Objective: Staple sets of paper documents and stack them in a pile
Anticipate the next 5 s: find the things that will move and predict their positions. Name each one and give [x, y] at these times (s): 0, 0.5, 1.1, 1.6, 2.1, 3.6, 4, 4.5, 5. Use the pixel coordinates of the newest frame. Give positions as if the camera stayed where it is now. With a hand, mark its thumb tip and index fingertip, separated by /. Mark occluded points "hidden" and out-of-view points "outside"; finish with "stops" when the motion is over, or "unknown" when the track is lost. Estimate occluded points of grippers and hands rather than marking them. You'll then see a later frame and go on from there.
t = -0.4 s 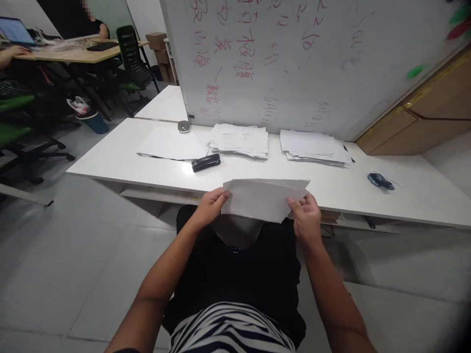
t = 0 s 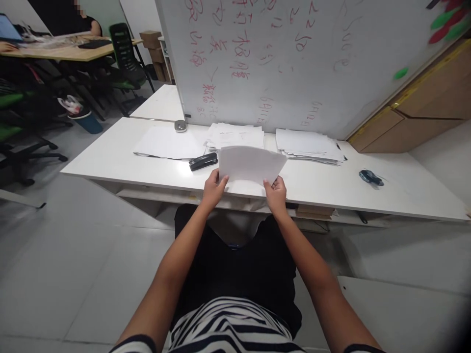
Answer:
black stapler: [203, 162] [203, 162] [207, 161] [212, 169] [210, 168] [211, 166] [211, 165] stops
set of blank white sheets: [250, 165] [248, 171] [251, 183] [242, 183] [240, 183] [263, 180] [289, 150] [302, 138] [303, 137]
left hand: [227, 175]/[225, 169] [221, 178]/[220, 179] [211, 164]/[206, 158] [215, 173]/[212, 166] [225, 151]/[221, 164] [214, 170]/[212, 164] stops
right hand: [266, 177]/[268, 174] [268, 185]/[267, 188] [275, 199]/[273, 196] [263, 196]/[260, 193] [260, 198]/[257, 196] [282, 192]/[282, 195] [309, 161]/[311, 167] [317, 137]/[328, 134] [239, 149]/[240, 143]

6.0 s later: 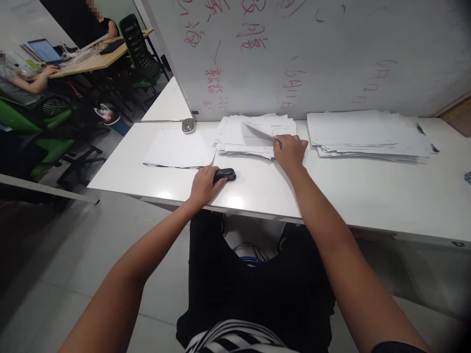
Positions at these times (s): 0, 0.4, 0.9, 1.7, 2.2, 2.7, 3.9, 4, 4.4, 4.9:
black stapler: [222, 176] [222, 175] [223, 175] [223, 175] [223, 176] [220, 176] [209, 181] stops
set of printed sheets: [263, 131] [266, 129] [266, 129] [265, 127] [259, 132] [256, 132] [254, 216] [256, 226] [258, 241] [287, 210]
left hand: [224, 179]/[220, 172] [224, 179]/[220, 172] [224, 178]/[219, 172] [224, 178]/[220, 171] [224, 178]/[220, 172] [224, 179]/[220, 172] [215, 199]/[216, 198] [204, 213]/[212, 214] [240, 229]/[240, 217] [244, 210]/[245, 198]
right hand: [277, 141]/[272, 139] [271, 145]/[275, 137] [272, 145]/[274, 139] [274, 141]/[271, 145] [278, 148]/[271, 145] [277, 149]/[273, 147] [292, 228]/[284, 224] [294, 234]/[282, 229] [284, 247]/[267, 236] [313, 219]/[351, 178]

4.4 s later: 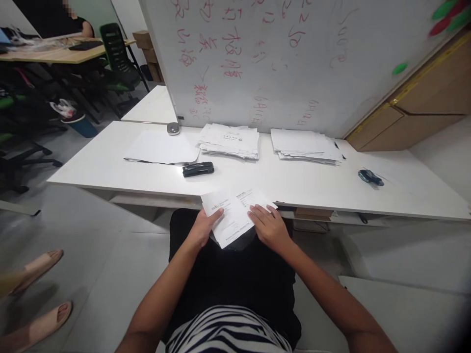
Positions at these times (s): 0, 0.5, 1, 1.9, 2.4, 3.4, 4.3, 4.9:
black stapler: [198, 169] [198, 169] [198, 169] [204, 175] [206, 179] [207, 178] stops
set of printed sheets: [238, 215] [258, 179] [245, 177] [251, 198] [234, 199] [233, 199] [265, 193] [295, 155]
left hand: [224, 208]/[222, 202] [229, 183]/[229, 177] [226, 180]/[227, 180] [209, 177]/[206, 170] [213, 184]/[212, 173] [207, 148]/[208, 161] [206, 176]/[201, 172] [208, 179]/[203, 173]
right hand: [258, 222]/[245, 215] [275, 188]/[296, 161] [262, 184]/[260, 179] [274, 203]/[271, 199] [253, 198]/[250, 195] [252, 205]/[252, 196] [290, 198]/[288, 196] [314, 161]/[317, 165]

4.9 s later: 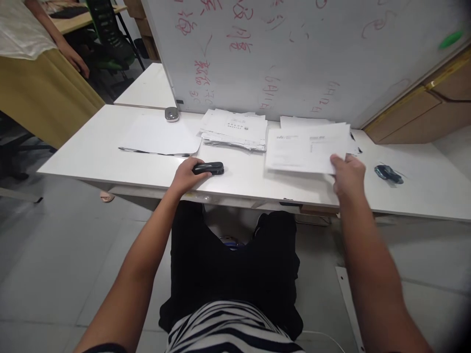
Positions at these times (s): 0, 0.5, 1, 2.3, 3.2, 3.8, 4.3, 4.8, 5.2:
set of printed sheets: [307, 148] [314, 132] stops
set of printed sheets with logo: [235, 126] [235, 126] [235, 126] [240, 124] [238, 125] [239, 124] [243, 157] [253, 163] [248, 156]
left hand: [209, 174]/[204, 166] [210, 171]/[203, 167] [210, 170]/[203, 166] [210, 170]/[203, 166] [210, 170]/[203, 165] [208, 167]/[200, 163] [202, 167]/[205, 160] [235, 165]/[227, 161] [236, 165]/[230, 159]
right hand: [329, 155]/[332, 160] [287, 130]/[293, 118] [241, 143]/[240, 138] [247, 134]/[246, 130] [244, 139]/[244, 132] [252, 133]/[252, 132] [264, 174]/[261, 175] [265, 169]/[268, 161] [252, 177]/[257, 168]

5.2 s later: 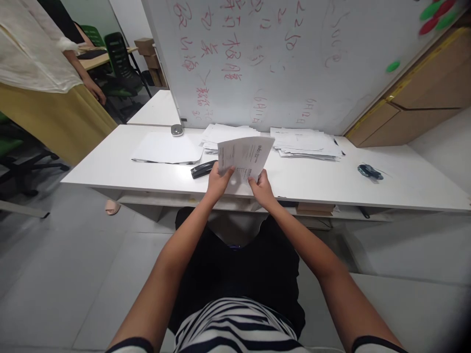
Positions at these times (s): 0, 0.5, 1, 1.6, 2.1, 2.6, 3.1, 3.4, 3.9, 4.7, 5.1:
black stapler: [204, 170] [204, 170] [210, 170] [214, 177] [213, 179] [215, 177] stops
set of printed sheets with logo: [244, 161] [252, 167] [268, 200] [244, 194] [245, 193] [243, 193] [249, 189] [278, 184] [274, 188] [299, 140] [299, 140]
left hand: [234, 168]/[228, 164] [246, 180]/[240, 173] [212, 172]/[210, 166] [220, 182]/[218, 172] [228, 162]/[225, 158] [222, 152]/[220, 159] [221, 180]/[215, 174] [220, 178]/[214, 172] stops
right hand: [248, 178]/[252, 171] [266, 196]/[267, 188] [290, 213]/[289, 208] [265, 199]/[263, 195] [269, 192]/[270, 189] [267, 192]/[266, 188] [272, 192]/[272, 190] [302, 192]/[302, 190] [297, 194]/[298, 193] [308, 125]/[320, 120] [237, 150]/[239, 145]

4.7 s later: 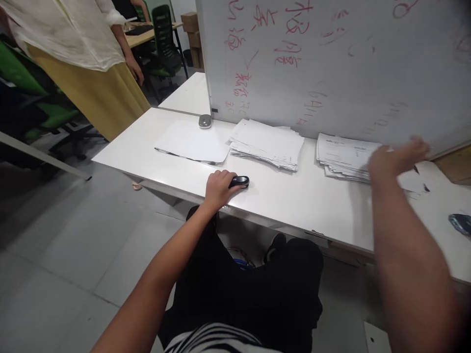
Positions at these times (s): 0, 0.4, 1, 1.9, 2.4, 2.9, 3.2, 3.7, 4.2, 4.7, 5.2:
right hand: [384, 140]/[407, 135] [270, 156]/[273, 149] [272, 154]/[272, 151] [275, 152]/[270, 151] [265, 159]/[272, 155] [265, 162]/[273, 158] [271, 158]/[272, 154] [268, 162]/[271, 158] [273, 159]/[273, 159] [275, 159]/[274, 159] [273, 163]/[268, 156]

